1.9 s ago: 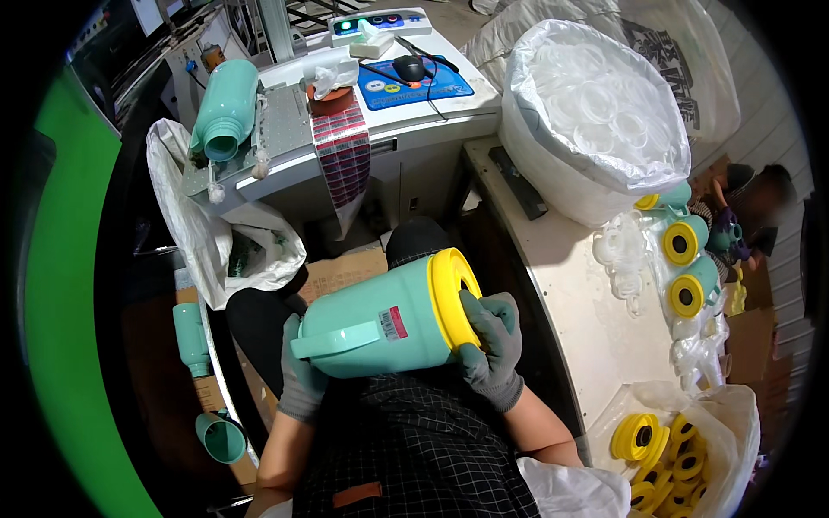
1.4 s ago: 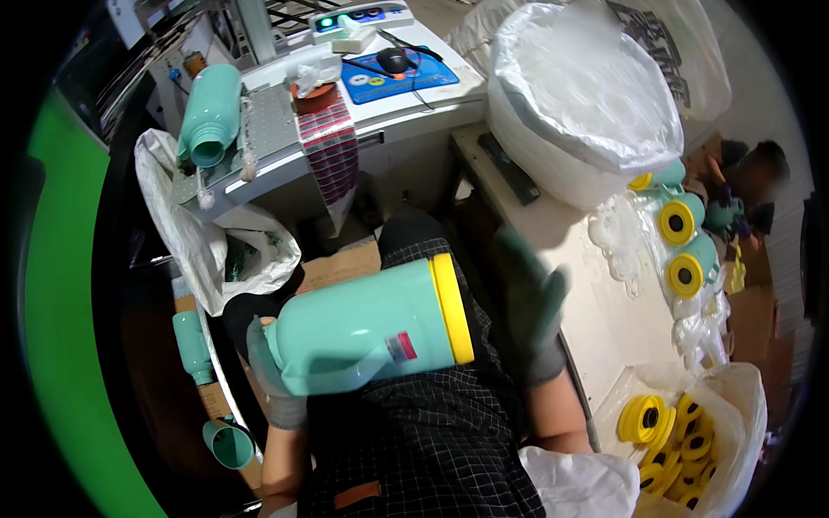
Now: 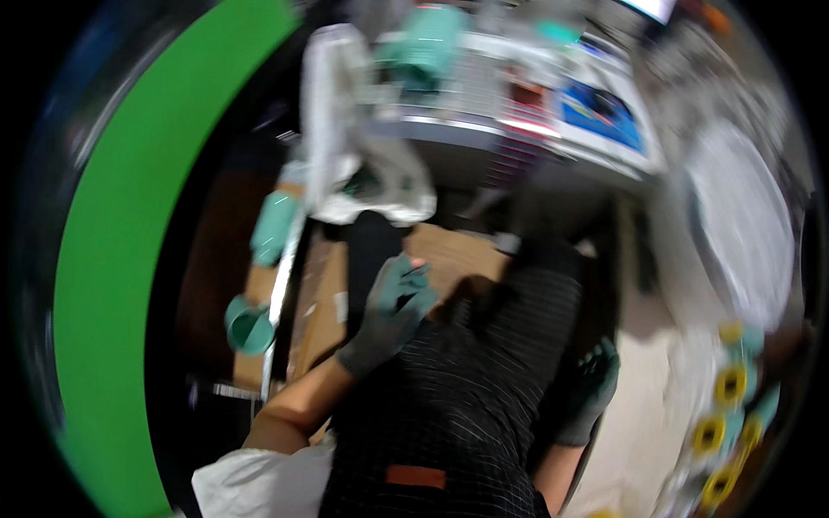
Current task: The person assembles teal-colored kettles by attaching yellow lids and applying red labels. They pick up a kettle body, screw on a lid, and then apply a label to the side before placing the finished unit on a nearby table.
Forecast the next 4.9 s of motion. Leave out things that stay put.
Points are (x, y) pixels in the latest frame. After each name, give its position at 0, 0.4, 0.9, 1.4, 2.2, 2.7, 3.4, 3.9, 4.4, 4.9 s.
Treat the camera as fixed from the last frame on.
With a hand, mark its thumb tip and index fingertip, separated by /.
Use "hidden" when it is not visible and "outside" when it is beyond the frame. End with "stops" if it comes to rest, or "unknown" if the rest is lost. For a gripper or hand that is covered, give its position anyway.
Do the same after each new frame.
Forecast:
teal kettle body: (273, 227) (273, 227) (258, 226) (420, 298) (452, 327) (422, 323) (454, 311) (445, 323) (489, 322) (504, 333)
teal plastic cross piece: hidden hidden hidden (432, 309) (493, 362) (503, 352) (615, 346) hidden hidden hidden
left hand: (421, 297)/(414, 272) (289, 287)/(279, 282) (261, 245)/(265, 244) (432, 338)/(429, 287) (479, 370)/(500, 303) (459, 370)/(463, 296) (498, 347)/(501, 290) (481, 374)/(486, 317) (453, 330)/(483, 281) (477, 340)/(497, 296)
right hand: (619, 362)/(607, 344) (507, 315)/(495, 305) (472, 321)/(466, 307) (463, 334)/(476, 284) (504, 363)/(496, 347) (482, 352)/(493, 334) (627, 353)/(631, 333) (435, 203)/(458, 167) (640, 363)/(643, 363) (683, 342)/(684, 347)

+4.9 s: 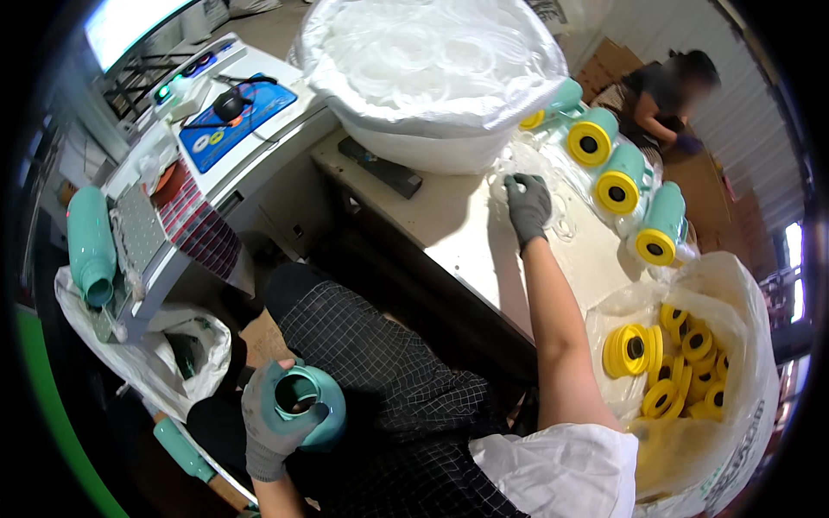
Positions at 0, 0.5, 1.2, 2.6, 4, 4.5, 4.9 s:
teal kettle body: (308, 405) (305, 405) (303, 405) (279, 427) (341, 281) (341, 286) (353, 299)
small red barcode label: hidden hidden hidden hidden hidden (185, 239) (288, 302)
translucent white ring: hidden (513, 208) (523, 238) hidden hidden hidden hidden
left hand: (320, 406)/(291, 366) (322, 406)/(290, 364) (313, 402)/(282, 360) (240, 400)/(224, 390) (186, 237)/(169, 229) (192, 253)/(183, 249) (280, 312)/(282, 307)
right hand: (507, 179)/(513, 179) (502, 203)/(507, 202) (515, 231)/(519, 224) (255, 427)/(256, 408) (405, 342)/(425, 272) (403, 348)/(425, 282) (412, 363)/(431, 293)

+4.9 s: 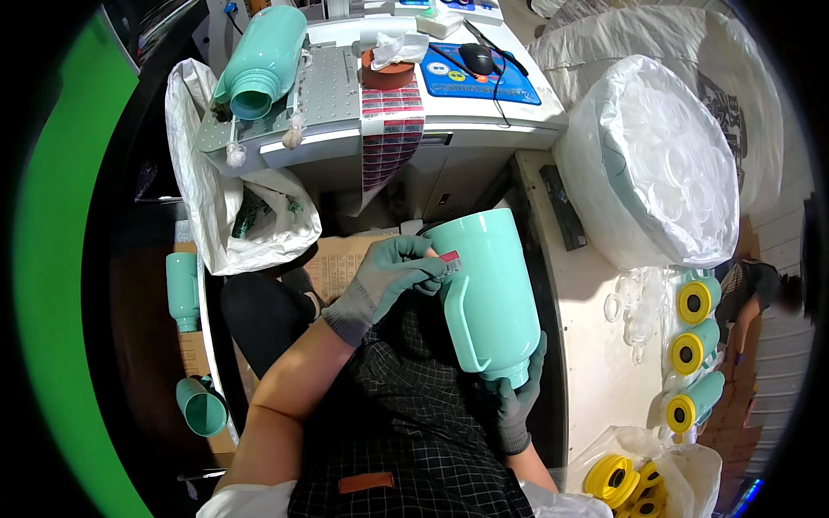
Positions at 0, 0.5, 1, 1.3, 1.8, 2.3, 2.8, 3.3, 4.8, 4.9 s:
teal kettle body: (266, 60) (266, 60) (258, 56) (238, 274) (289, 363) (345, 362) (371, 352) (372, 351) (400, 367) (403, 368)
teal kettle body: (487, 297) (478, 293) (479, 181) (398, 77) (255, 61) (264, 58) stops
round yellow lid: (615, 478) (615, 478) (615, 478) (615, 478) (615, 478) (615, 478) (615, 478) (628, 481) (498, 359) (502, 359)
small red barcode label: (449, 263) (440, 263) (446, 122) (330, 43) hidden hidden hidden (396, 397) (414, 321) (415, 321)
left hand: (437, 266)/(439, 262) (401, 265)/(372, 260) (258, 123)/(281, 96) (293, 312)/(248, 269) (349, 368)/(311, 312) (327, 363)/(300, 309) (315, 337)/(305, 270) (323, 329)/(318, 265) (296, 330)/(314, 316) (293, 329)/(312, 316)
right hand: (501, 380)/(540, 334) (499, 376)/(540, 332) (537, 270)/(551, 223) (430, 139)/(480, 92) (235, 113)/(257, 59) (293, 193)/(321, 126) (588, 363)/(607, 356) (613, 465)/(627, 457) (482, 369)/(492, 325) (484, 369)/(493, 325)

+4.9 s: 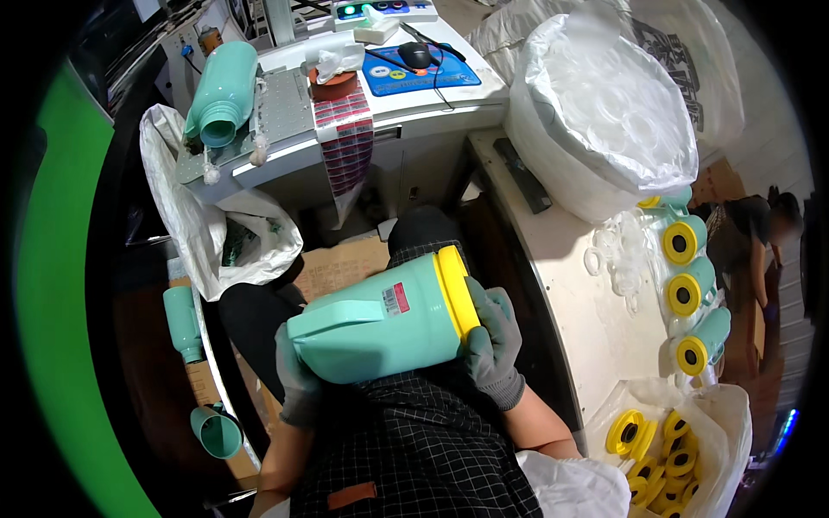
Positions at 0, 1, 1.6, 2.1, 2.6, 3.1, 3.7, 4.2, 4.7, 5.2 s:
teal kettle body: (376, 326) (717, 337) (722, 382) (714, 381) (705, 380) stops
teal kettle body: (215, 431) (215, 431) (215, 431) (215, 431) (178, 329) (436, 339) (419, 346) (373, 353) (346, 360) (397, 338)
round yellow lid: (457, 294) hidden (694, 404) (685, 403) (676, 402) stops
teal plastic cross piece: hidden hidden hidden hidden hidden (453, 305) (408, 370) (457, 389) hidden hidden
left hand: (287, 330)/(303, 315) (398, 341)/(394, 279) (417, 341)/(417, 296) (218, 394)/(218, 400) (210, 327)/(189, 329) (283, 337)/(252, 289) (437, 384)/(453, 321) (427, 382)/(426, 313) (397, 399)/(384, 341) (389, 362)/(403, 305)
right hand: (464, 329)/(465, 286) (674, 372)/(671, 340) (684, 378)/(683, 366) (469, 307)/(461, 292) (369, 324)/(362, 304) (430, 320)/(448, 267) (423, 378)/(417, 361) (464, 393)/(452, 378) (320, 245)/(341, 186) (583, 293)/(586, 291)

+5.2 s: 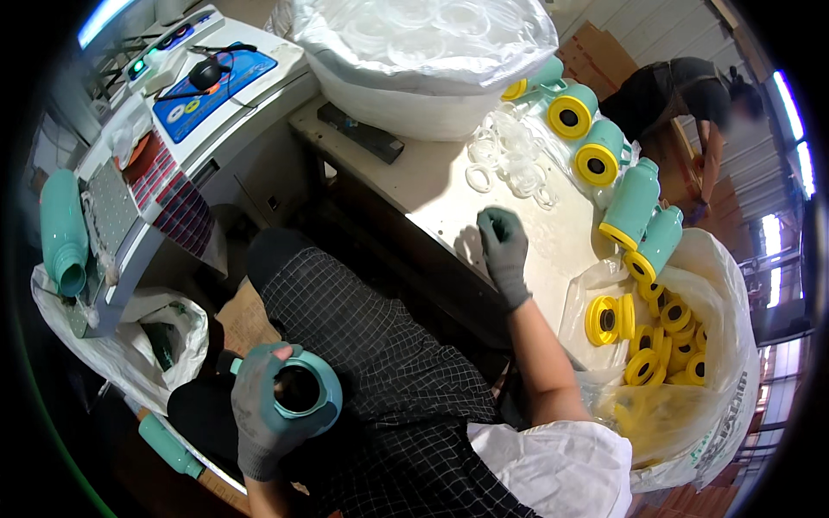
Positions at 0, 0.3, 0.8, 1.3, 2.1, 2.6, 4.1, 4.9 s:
teal kettle body: (298, 391) (312, 387) (298, 369) (280, 396) (272, 408) (286, 405) (325, 255) (326, 274)
translucent white ring: (479, 179) (481, 187) (295, 324) hidden hidden hidden hidden hidden
left hand: (319, 401)/(289, 350) (332, 396)/(307, 348) (335, 386)/(306, 336) (318, 409)/(287, 398) (256, 391)/(247, 378) (284, 375)/(272, 344) (169, 200)/(161, 196) (263, 281)/(257, 280)
right hand: (482, 218)/(484, 213) (475, 191)/(481, 182) (329, 362)/(323, 342) (315, 421)/(301, 391) (303, 426)/(294, 402) (315, 421)/(319, 394) (388, 327)/(416, 256) (386, 346)/(407, 271)

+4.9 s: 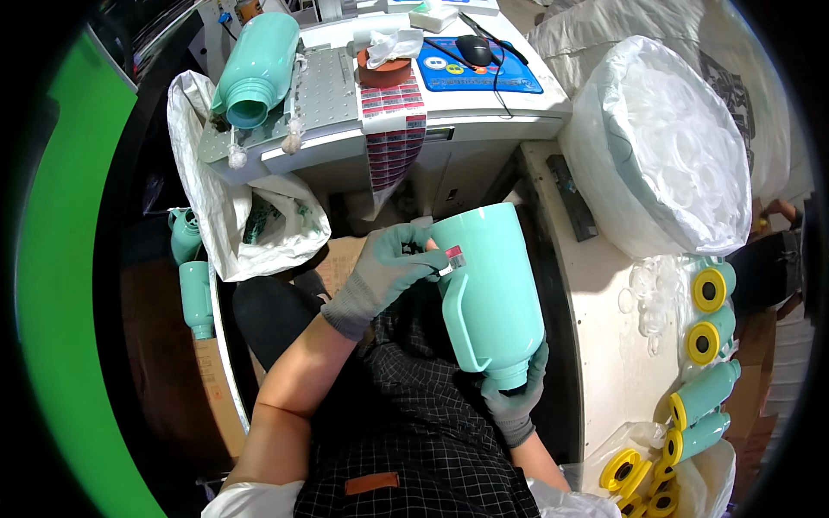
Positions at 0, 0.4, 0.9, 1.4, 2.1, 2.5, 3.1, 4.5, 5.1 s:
teal kettle body: (259, 67) (259, 67) (221, 117) (298, 380) (323, 358) (324, 360) (325, 362) (409, 305) (405, 304)
teal kettle body: (490, 294) (500, 278) (486, 147) (229, 71) (229, 81) (246, 68) stops
small red barcode label: (453, 258) (484, 232) (465, 77) hidden hidden hidden hidden hidden hidden
left hand: (443, 262)/(435, 257) (335, 208)/(308, 180) (240, 184)/(208, 139) (372, 420)/(347, 392) (385, 416)/(385, 403) (383, 404)/(379, 391) (395, 404)/(363, 369) (354, 311)/(369, 300) (353, 313)/(367, 306)
right hand: (484, 379)/(542, 334) (527, 356)/(560, 315) (546, 237)/(571, 183) (257, 115)/(271, 46) (252, 129)/(244, 75) (256, 124)/(248, 81) (351, 250)/(351, 205) (458, 326)/(487, 268) (464, 334)/(489, 268)

